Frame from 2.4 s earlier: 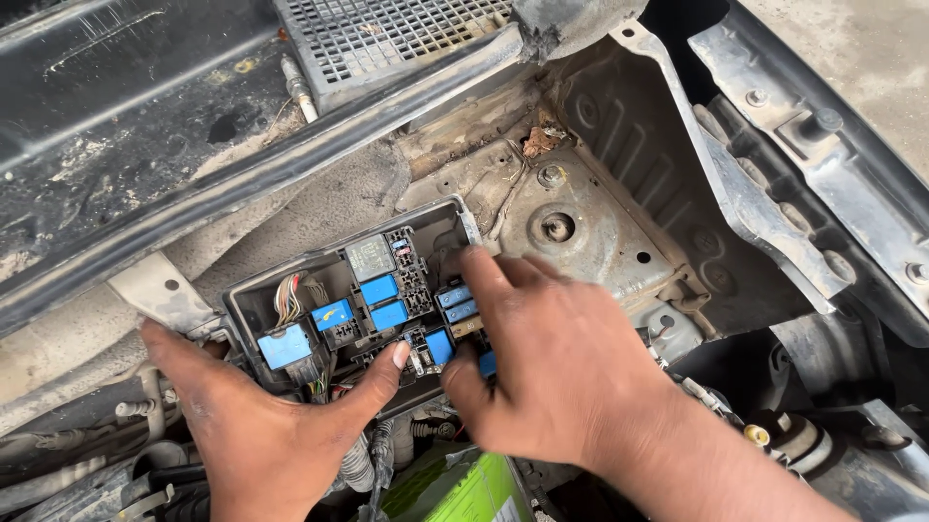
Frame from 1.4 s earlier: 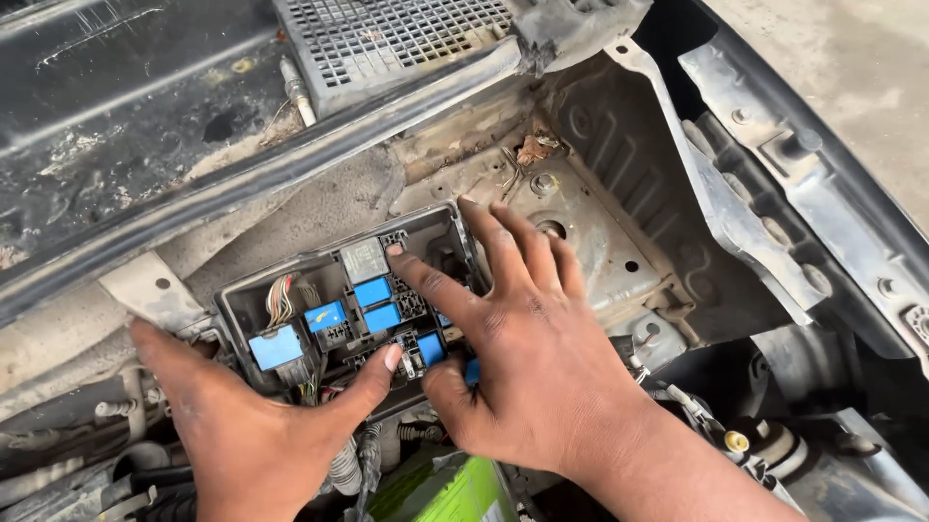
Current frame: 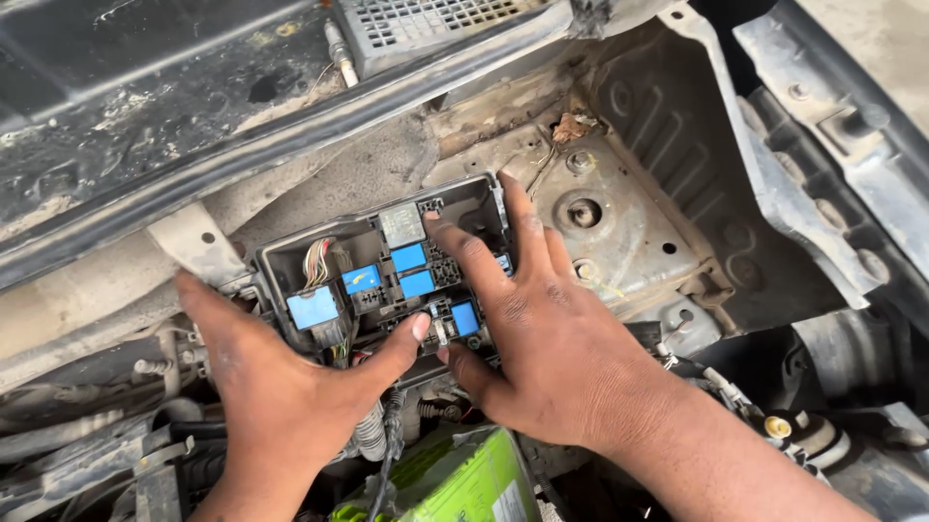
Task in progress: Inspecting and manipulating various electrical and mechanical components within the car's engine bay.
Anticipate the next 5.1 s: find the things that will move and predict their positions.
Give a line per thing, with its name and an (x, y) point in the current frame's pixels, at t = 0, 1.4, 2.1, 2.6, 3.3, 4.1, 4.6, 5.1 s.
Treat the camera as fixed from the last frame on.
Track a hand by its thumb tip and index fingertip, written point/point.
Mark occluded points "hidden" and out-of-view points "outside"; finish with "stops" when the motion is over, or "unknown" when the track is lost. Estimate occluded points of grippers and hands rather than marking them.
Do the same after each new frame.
silver metal engine control unit: hidden hidden hidden (592, 385) (592, 385) (596, 427) (599, 386) (583, 350)
left hand: (407, 328)/(195, 257) (416, 321)/(418, 232) (415, 312)/(381, 216) (468, 303)/(402, 217) (521, 306)/(405, 234) (564, 441)/(560, 400) (559, 433)/(560, 370) (570, 393)/(536, 339)
right hand: (454, 354)/(432, 218) (458, 364)/(470, 194) (452, 359)/(468, 195) (484, 317)/(480, 180) (492, 290)/(464, 251) (505, 293)/(469, 255) (539, 282)/(505, 250) (590, 364)/(569, 320)

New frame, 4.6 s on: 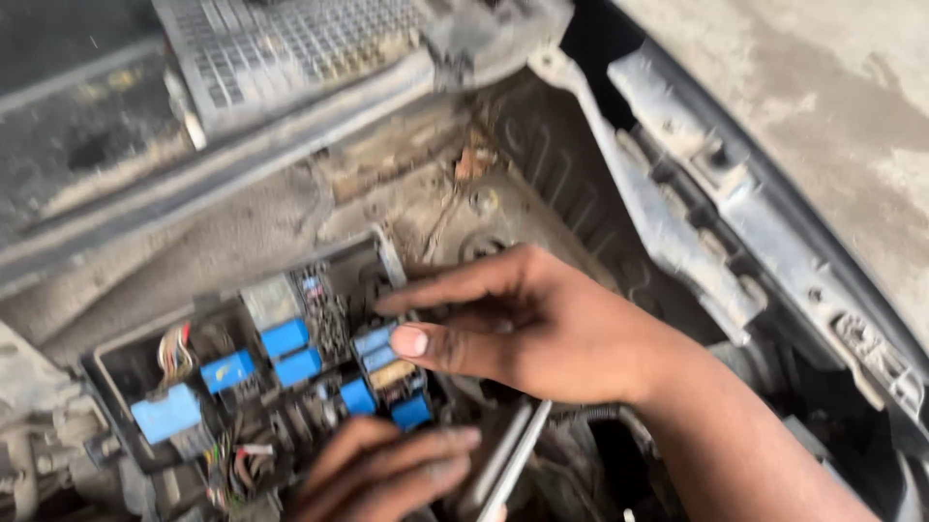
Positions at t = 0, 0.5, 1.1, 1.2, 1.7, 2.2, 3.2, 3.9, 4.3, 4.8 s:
silver metal engine control unit: (491, 461) (467, 428) (457, 454) (475, 463) (528, 503) (516, 480) (417, 423) (422, 432) (430, 435) (436, 428)
left hand: (454, 519)/(451, 446) (463, 471)/(420, 416) (457, 460)/(418, 432) (474, 476)/(433, 450) outside/(477, 514) outside/(472, 469) (389, 423)/(360, 422) (379, 415)/(337, 421) (394, 415)/(366, 417) (408, 443)/(366, 428)
right hand: (411, 357)/(383, 315) (464, 454)/(465, 381) (508, 470)/(482, 417) (522, 481)/(493, 424) (454, 365)/(482, 352) (461, 372)/(513, 376) (471, 297)/(555, 330) (468, 291)/(540, 326) (475, 288)/(528, 303) (471, 289)/(515, 319)

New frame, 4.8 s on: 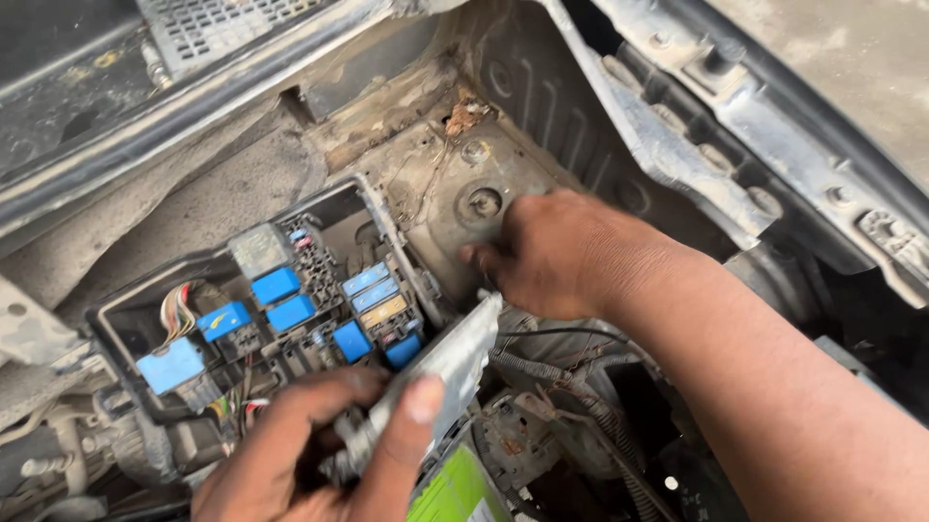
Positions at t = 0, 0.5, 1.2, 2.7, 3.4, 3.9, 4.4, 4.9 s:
silver metal engine control unit: (438, 384) (572, 438) (570, 396) (519, 313) (536, 289) (536, 288) (531, 286) (543, 298)
left hand: (414, 400)/(375, 392) (544, 460)/(530, 462) (517, 421)/(463, 358) (497, 388)/(461, 349) (529, 351)/(503, 354) (530, 351)/(501, 353) (513, 364)/(498, 357) (513, 379)/(494, 367)
right hand: (467, 253)/(517, 282) (515, 375)/(558, 341) (467, 276)/(482, 287) (534, 331)/(543, 291) (534, 300)/(555, 255) (535, 300)/(525, 280) (529, 298)/(546, 256) (549, 309)/(533, 292)

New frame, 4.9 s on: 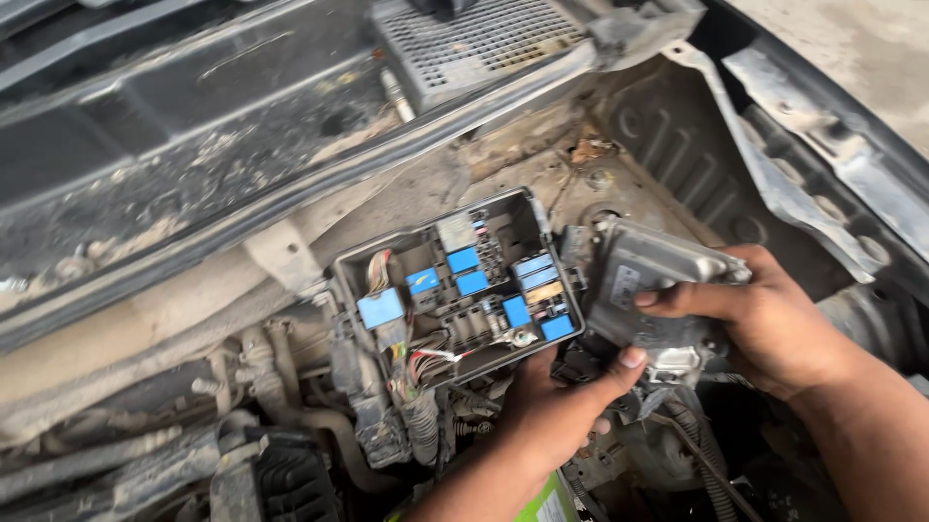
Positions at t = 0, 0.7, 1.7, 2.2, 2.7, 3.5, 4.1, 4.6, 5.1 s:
silver metal engine control unit: (660, 297) (683, 300) hidden hidden hidden hidden hidden hidden outside
left hand: (638, 357)/(603, 353) (623, 388)/(592, 337) outside outside outside outside outside outside outside

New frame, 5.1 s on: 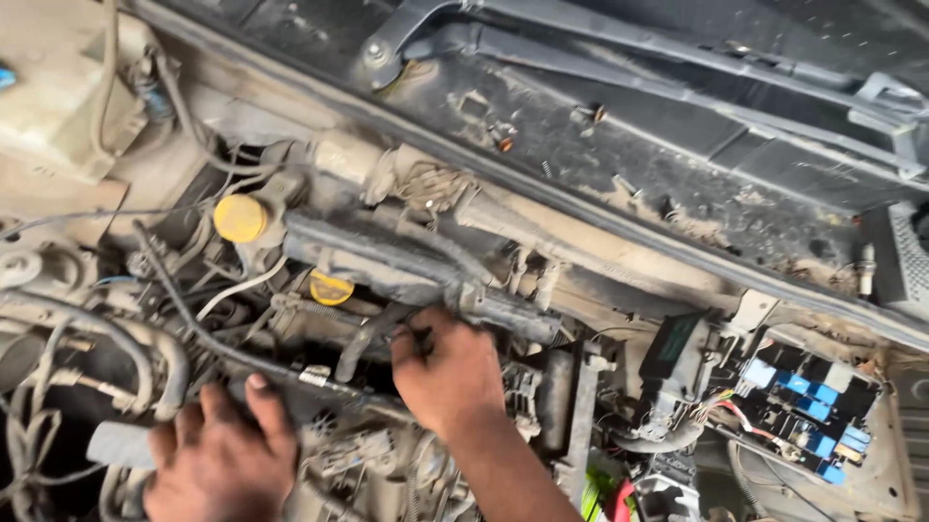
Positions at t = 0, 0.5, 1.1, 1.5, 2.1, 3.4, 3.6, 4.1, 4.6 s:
small grey wiring connector: hidden hidden hidden hidden (475, 324) (473, 383) (476, 363) (498, 352) (487, 355)
left hand: (254, 381)/(211, 394) (248, 388)/(214, 415) (262, 372)/(221, 388) stops
right hand: (403, 342)/(416, 332) (445, 382)/(406, 342) (433, 371)/(405, 330) (436, 360)/(408, 327) (482, 352)/(484, 346) (474, 396)/(477, 369) (464, 388)/(475, 372) (487, 367)/(479, 351) (501, 363)/(492, 364)

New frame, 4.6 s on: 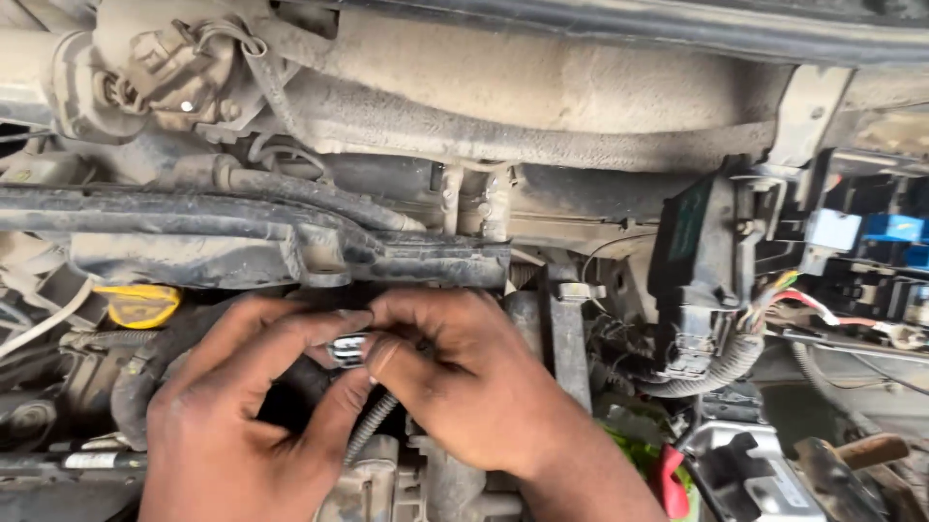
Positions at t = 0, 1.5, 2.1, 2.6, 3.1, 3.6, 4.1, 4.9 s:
small grey wiring connector: (348, 349) (268, 317) (247, 299) (238, 317) (238, 317) (238, 317) (258, 325) (288, 338)
left hand: (357, 376)/(343, 316) (293, 322)/(264, 295) (170, 341)/(198, 341) (132, 331)/(183, 393) (108, 336)/(130, 392) (122, 335)/(135, 385) (127, 339)/(147, 383) (133, 334)/(148, 375)
right hand: (376, 355)/(369, 360) (425, 336)/(390, 315) (435, 313)/(409, 291) (417, 321)/(392, 300) (395, 323)/(362, 299) (351, 414)/(340, 370) (320, 333)/(358, 361) (307, 360)/(288, 324)

